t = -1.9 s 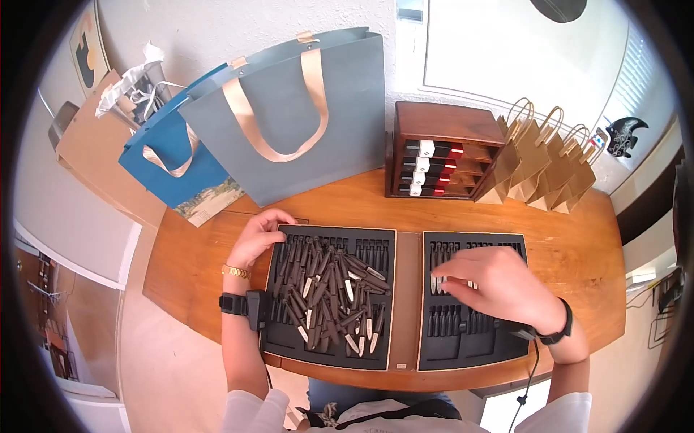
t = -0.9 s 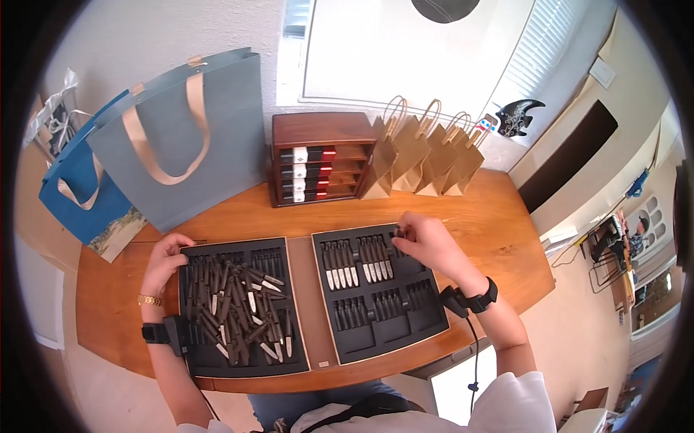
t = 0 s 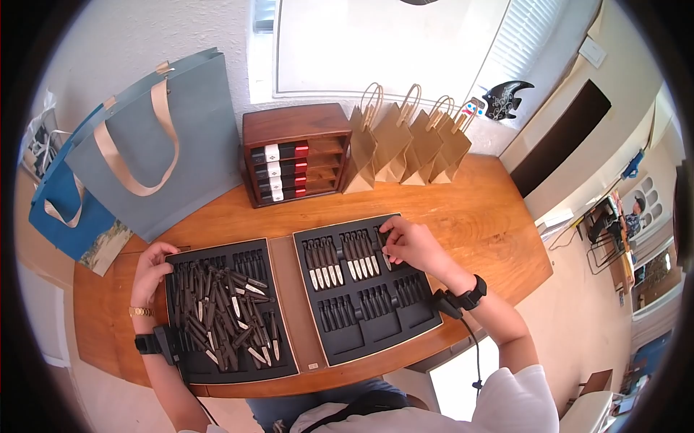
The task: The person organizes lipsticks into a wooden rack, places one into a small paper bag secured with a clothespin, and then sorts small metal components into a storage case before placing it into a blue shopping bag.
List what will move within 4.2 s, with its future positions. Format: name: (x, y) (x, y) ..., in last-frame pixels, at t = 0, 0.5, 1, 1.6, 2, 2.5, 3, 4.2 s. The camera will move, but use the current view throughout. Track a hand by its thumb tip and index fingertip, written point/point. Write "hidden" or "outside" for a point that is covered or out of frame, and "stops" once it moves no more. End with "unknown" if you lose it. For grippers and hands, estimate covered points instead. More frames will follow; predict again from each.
dark metal piece with silver tip: (248, 279) (248, 279) (248, 279) (252, 286) (245, 281) (398, 249) (390, 250) (389, 251)
right hand: (386, 249)/(385, 238) (388, 253)/(384, 237) (393, 265)/(383, 241) (254, 279)/(256, 272) (251, 283)/(258, 272) (397, 249)/(401, 247) (394, 250)/(396, 244) (397, 261)/(387, 239)

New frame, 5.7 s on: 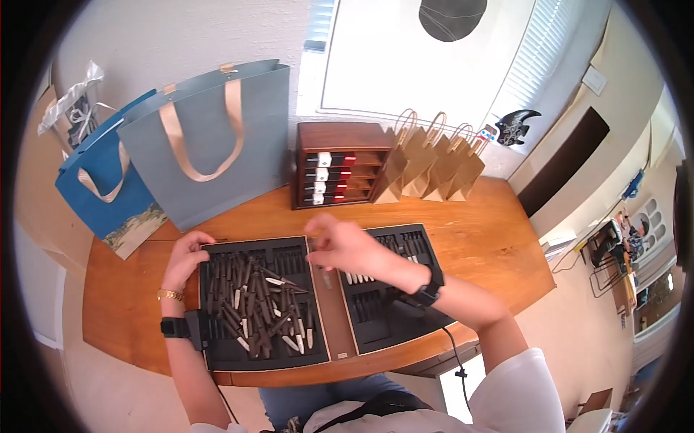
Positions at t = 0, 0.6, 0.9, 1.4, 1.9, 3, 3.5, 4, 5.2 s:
dark metal piece with silver tip: (323, 271) (422, 253) stops
right hand: (313, 258)/(313, 234) (416, 247)/(421, 231) (416, 245)/(419, 239) (422, 252)/(417, 241) (420, 253)/(416, 241) (420, 265)/(414, 248) (423, 266)/(419, 252) (420, 264)/(414, 250) (409, 227)/(416, 227)

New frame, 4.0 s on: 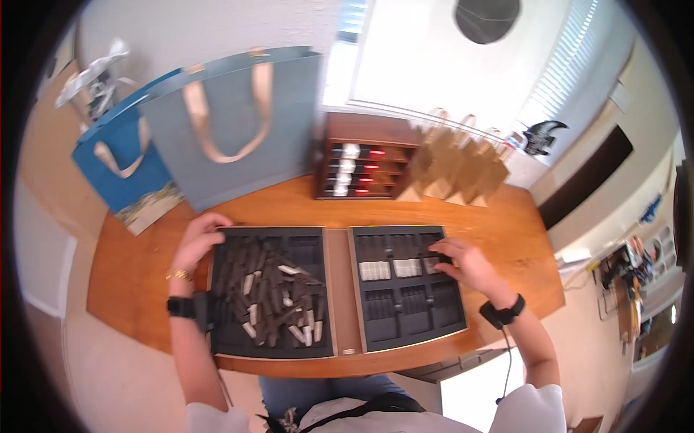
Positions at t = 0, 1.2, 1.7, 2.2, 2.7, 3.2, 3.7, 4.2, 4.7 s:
dark metal piece with silver tip: hidden (437, 231) (439, 252) stops
dark metal piece with silver tip: hidden (302, 269) (302, 269) (302, 269) (302, 269) (302, 269) (302, 269) (304, 253) (448, 242)
right hand: (437, 267)/(432, 252) (429, 228)/(436, 228) (437, 249)/(442, 243) (441, 253)/(440, 240) (444, 259)/(439, 244) (444, 260)/(444, 250) (324, 267)/(316, 262) (324, 261)/(322, 259) (447, 244)/(446, 228)

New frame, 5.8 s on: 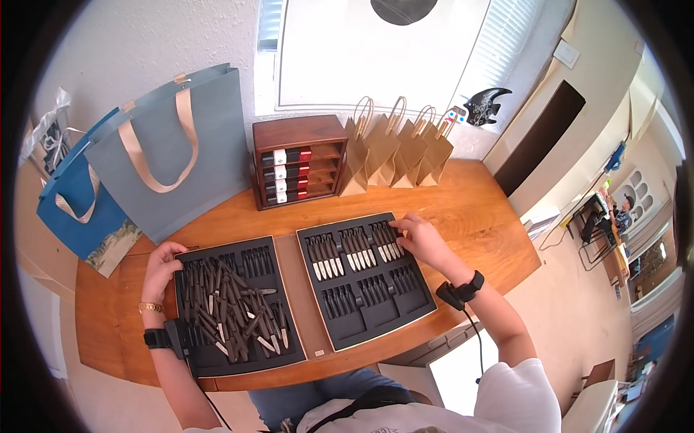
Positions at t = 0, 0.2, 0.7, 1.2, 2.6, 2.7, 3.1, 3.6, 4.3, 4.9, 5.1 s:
dark metal piece with silver tip: hidden hidden hidden hidden hidden hidden (259, 321) (268, 308) (334, 310) (332, 315) (331, 316)
right hand: (402, 241)/(392, 225) (402, 242)/(392, 228) (402, 246)/(394, 236) (398, 252)/(393, 239) (403, 255)/(379, 242) (394, 258)/(373, 245) (271, 319)/(276, 311) (262, 312)/(272, 308) (330, 301)/(335, 303) (335, 314)/(331, 303) (335, 316)/(329, 304)

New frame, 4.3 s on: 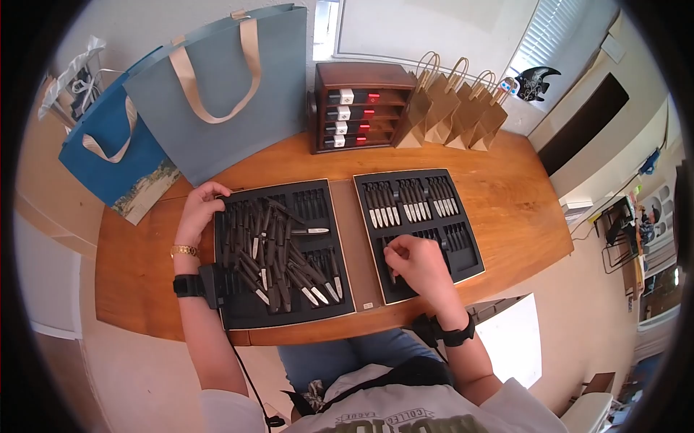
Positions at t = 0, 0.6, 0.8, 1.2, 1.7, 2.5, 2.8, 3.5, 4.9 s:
dark metal piece with silver tip: (336, 274) (336, 274) (336, 274) (336, 274) (338, 271) (395, 264) stops
dark metal piece with silver tip: (324, 280) (324, 280) (324, 280) (324, 280) (324, 280) (324, 280) (324, 280) (324, 280) (398, 269)
right hand: (387, 250)/(390, 253) (391, 264)/(388, 252) (390, 266)/(386, 253) (390, 267)/(388, 251) (333, 272)/(338, 247) (393, 265)/(395, 248) (392, 258)/(393, 243) (395, 264)/(388, 250) (387, 266)/(397, 264)

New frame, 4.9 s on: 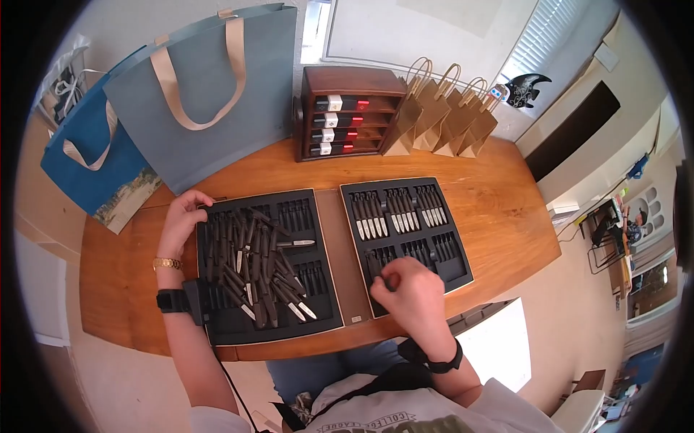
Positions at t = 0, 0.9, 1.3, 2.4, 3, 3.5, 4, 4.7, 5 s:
dark metal piece with silver tip: hidden hidden hidden (289, 280) (404, 270) (404, 269) (394, 271) (394, 275) (394, 279)
right hand: (376, 280)/(386, 278) (397, 276)/(392, 268) (397, 281)/(391, 263) (299, 288)/(296, 268) (409, 277)/(408, 269) (410, 286)/(408, 280) (404, 291)/(398, 283) (401, 286)/(398, 280) (399, 285)/(398, 282)

